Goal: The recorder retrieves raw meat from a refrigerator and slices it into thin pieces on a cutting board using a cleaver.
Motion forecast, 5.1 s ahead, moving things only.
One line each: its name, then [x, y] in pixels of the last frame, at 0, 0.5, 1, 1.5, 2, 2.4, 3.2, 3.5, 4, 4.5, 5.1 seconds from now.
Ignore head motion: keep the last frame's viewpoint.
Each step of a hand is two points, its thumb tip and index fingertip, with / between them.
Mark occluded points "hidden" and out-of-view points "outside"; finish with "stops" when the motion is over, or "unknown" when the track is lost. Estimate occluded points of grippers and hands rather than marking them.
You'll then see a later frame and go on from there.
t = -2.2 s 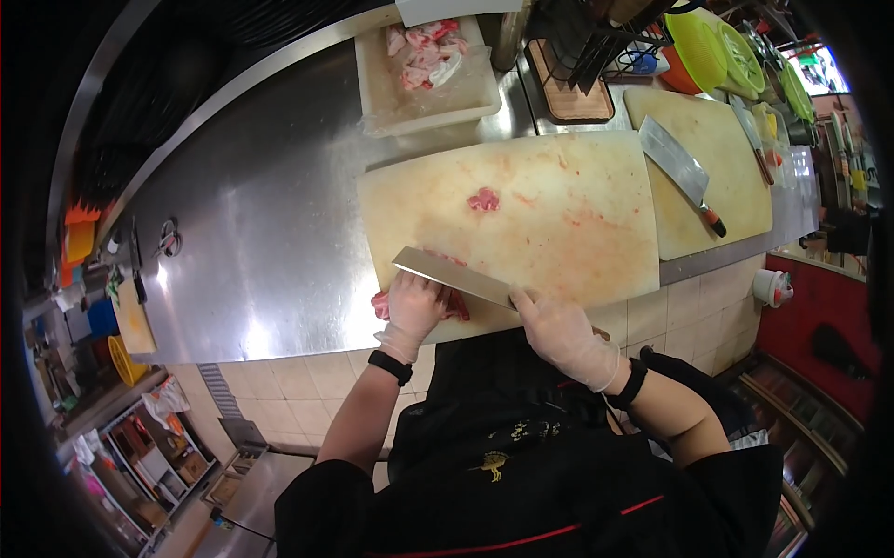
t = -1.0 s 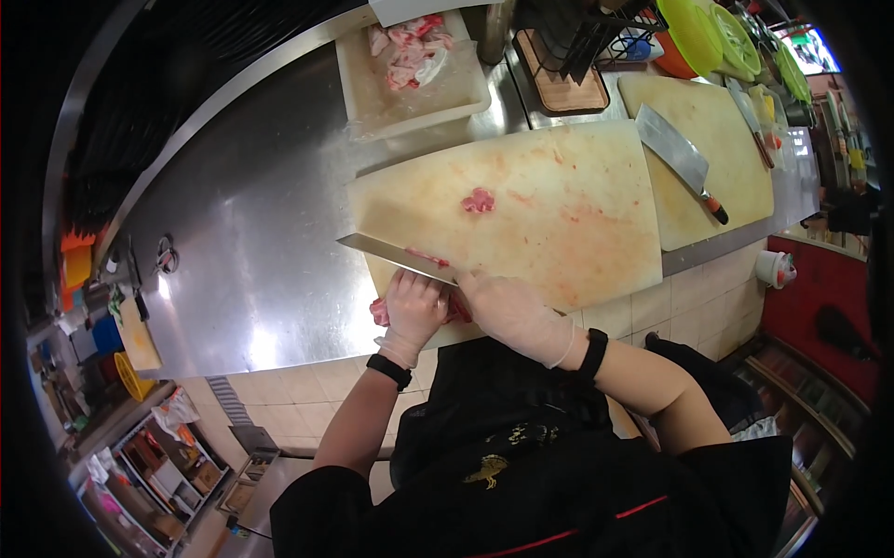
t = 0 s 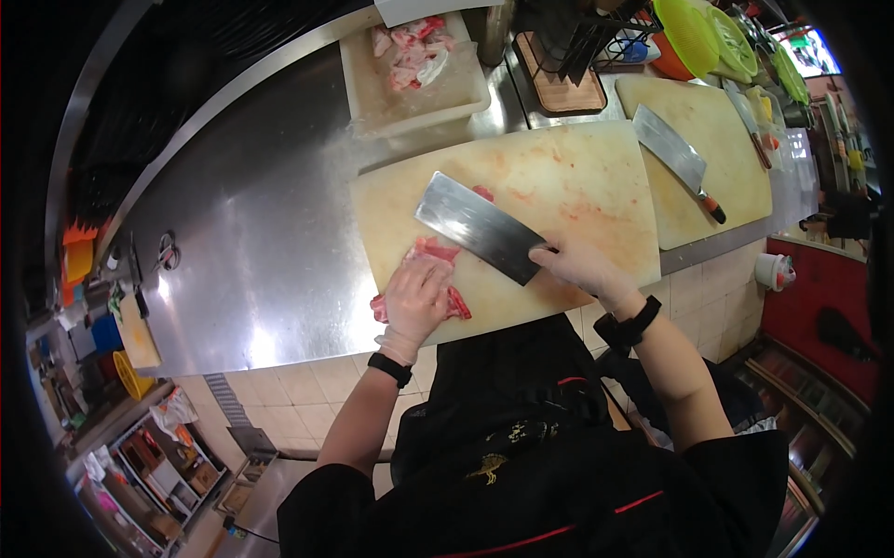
steel cleaver with wooden handle: [486, 233] [471, 287] [426, 266] [432, 266] [506, 289] [545, 211] [470, 290] [449, 278] [465, 285] [472, 287] [477, 240]
right hand: [535, 257]/[538, 262] [534, 321]/[522, 299] [491, 300]/[481, 284] [494, 303]/[488, 291] [565, 323]/[560, 308] [571, 242]/[573, 253] [534, 329]/[524, 307] [517, 314]/[508, 299] [528, 321]/[521, 308] [531, 323]/[521, 306] [526, 259]/[528, 268]

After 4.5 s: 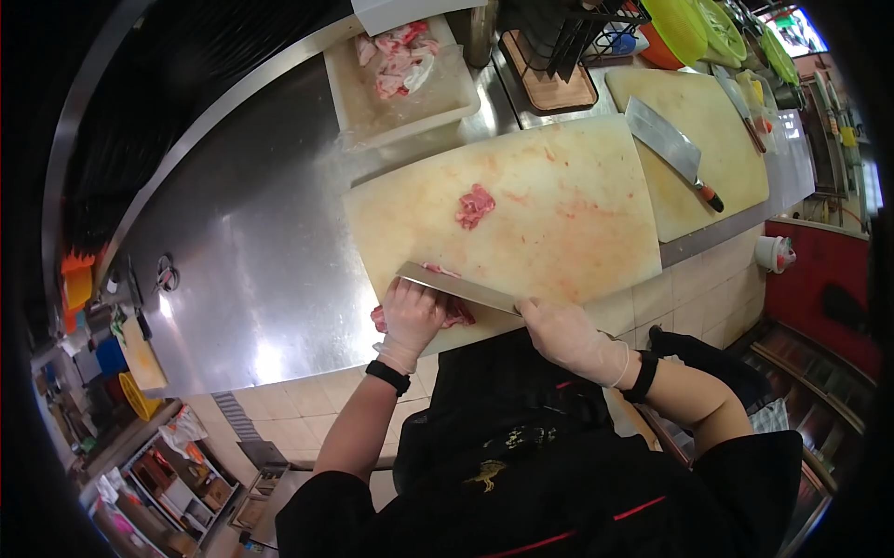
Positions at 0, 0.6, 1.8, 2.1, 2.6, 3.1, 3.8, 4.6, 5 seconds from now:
steel cleaver with wooden handle: [472, 292] [474, 244] [438, 284] [421, 276] [510, 292] [551, 214] [466, 294] [464, 294] [409, 273]
right hand: [534, 324]/[523, 308] [525, 261]/[528, 269] [504, 320]/[495, 305] [483, 311]/[471, 293] [563, 322]/[561, 310] [579, 253]/[583, 263] [532, 328]/[517, 301] [516, 321]/[503, 305] [472, 309]/[465, 298]

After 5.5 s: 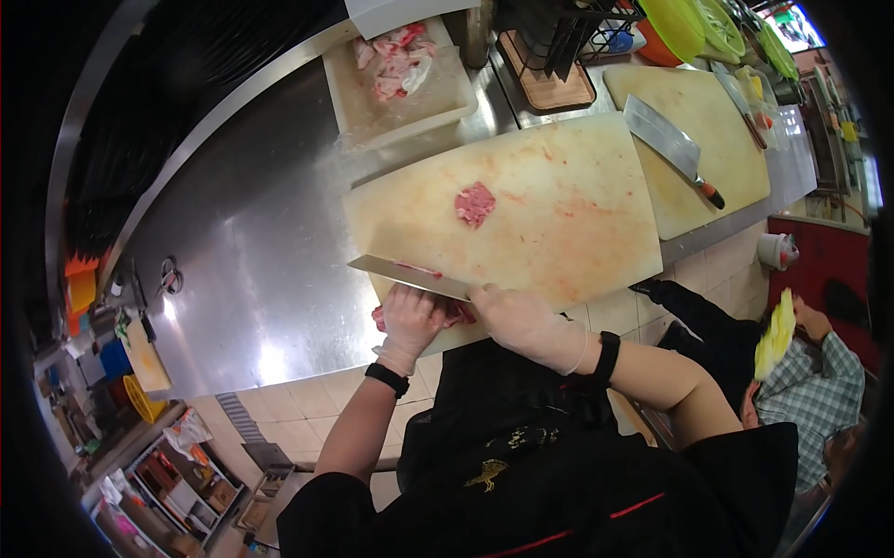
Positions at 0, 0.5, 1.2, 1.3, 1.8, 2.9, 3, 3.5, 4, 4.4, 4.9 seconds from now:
steel cleaver with wooden handle: [425, 280] [444, 240] [464, 298] [463, 297] [429, 284] [524, 220] [535, 214] [463, 293] [454, 296] [403, 279] [421, 284]
right hand: [491, 311]/[483, 299] [497, 251]/[499, 255] [532, 327]/[516, 307] [529, 326]/[514, 308] [497, 318]/[486, 303] [558, 256]/[559, 265] [565, 250]/[565, 257] [529, 319]/[518, 301] [521, 325]/[508, 308] [469, 312]/[458, 298] [485, 314]/[481, 303]

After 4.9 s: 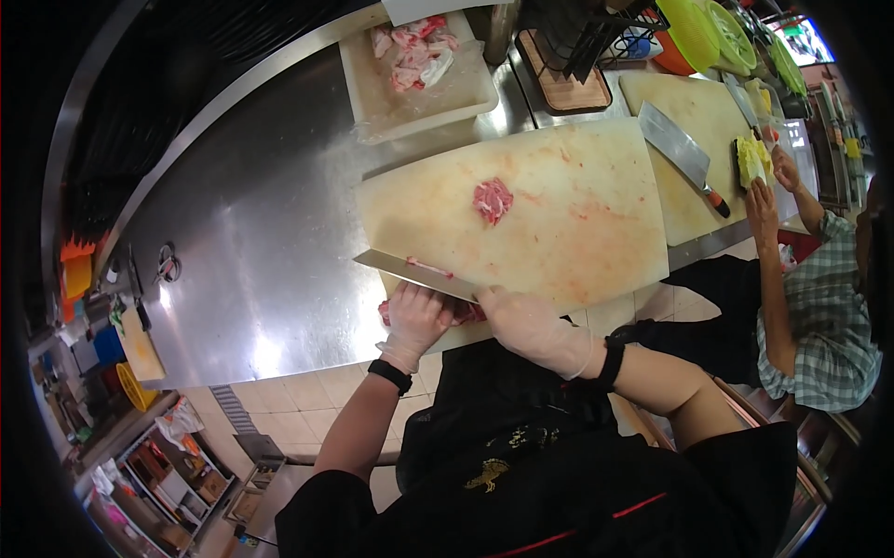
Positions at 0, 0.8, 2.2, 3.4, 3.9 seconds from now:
steel cleaver with wooden handle: [430, 279] [482, 248] [411, 272] [503, 256] [471, 300]
left hand: [448, 299]/[448, 276] [443, 297]/[443, 283] [446, 296]/[443, 277] [447, 312]/[456, 296] [444, 300]/[441, 282]
right hand: [494, 311]/[490, 301] [530, 288]/[535, 284] [479, 311]/[469, 299] [553, 297]/[551, 293] [536, 331]/[523, 311]

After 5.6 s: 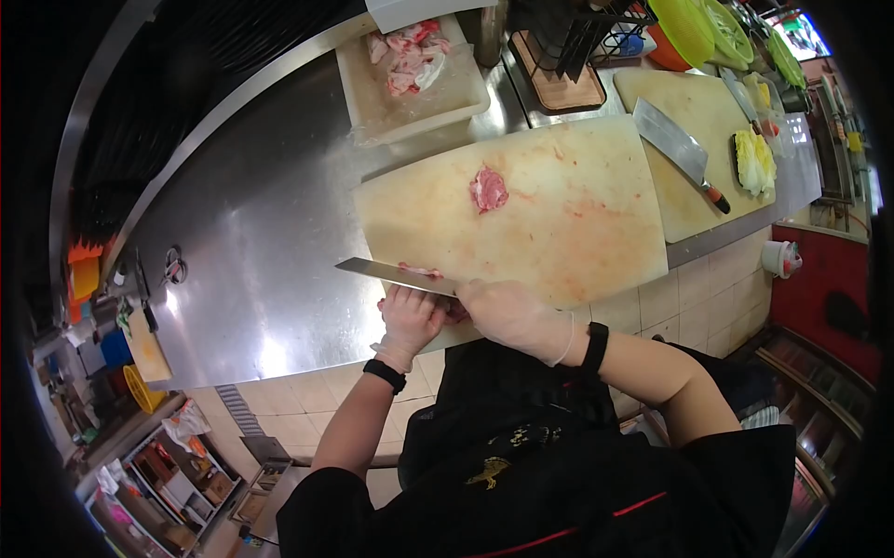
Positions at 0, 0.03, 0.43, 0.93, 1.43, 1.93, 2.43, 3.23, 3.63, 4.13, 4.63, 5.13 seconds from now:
steel cleaver with wooden handle: [412, 279] [409, 279] [431, 244] [474, 226] [473, 299] [421, 285] [404, 275] [556, 207] [497, 250] [468, 296] [404, 284] [425, 289]
left hand: [441, 301]/[439, 279] [441, 300]/[440, 279] [441, 300]/[441, 283] [444, 301]/[442, 283] [443, 298]/[432, 280] [443, 298]/[434, 280] [438, 300]/[430, 282] [439, 296]/[437, 280] [415, 305]/[404, 288] [443, 299]/[443, 277] [438, 301]/[435, 280] [440, 302]/[435, 281]
right hand: [472, 310]/[472, 302] [469, 310]/[470, 303] [473, 258]/[479, 261] [524, 264]/[528, 262] [540, 324]/[527, 306] [484, 309]/[479, 301] [466, 298]/[457, 291] [582, 241]/[578, 244] [550, 289]/[551, 282] [534, 322]/[524, 303] [473, 307]/[468, 299] [495, 313]/[491, 304]

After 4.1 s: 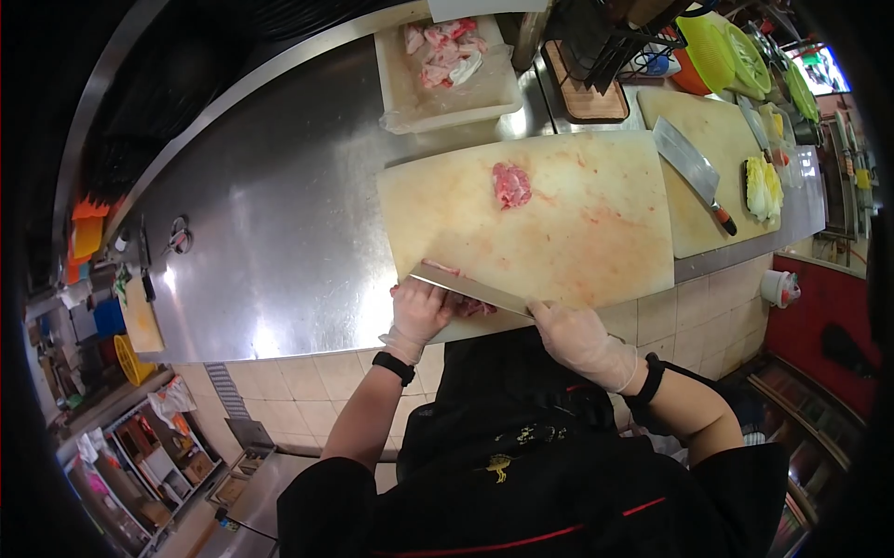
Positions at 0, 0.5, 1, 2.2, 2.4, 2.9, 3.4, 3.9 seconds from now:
steel cleaver with wooden handle: [481, 292] [419, 273] [439, 281] [533, 268] [520, 270] [480, 292] [438, 281] [462, 284]
right hand: [543, 323]/[535, 303] [486, 302]/[481, 295] [506, 310]/[503, 301] [574, 308]/[582, 320] [567, 304]/[571, 303] [548, 318]/[540, 300] [500, 304]/[493, 296] [520, 309]/[521, 302]

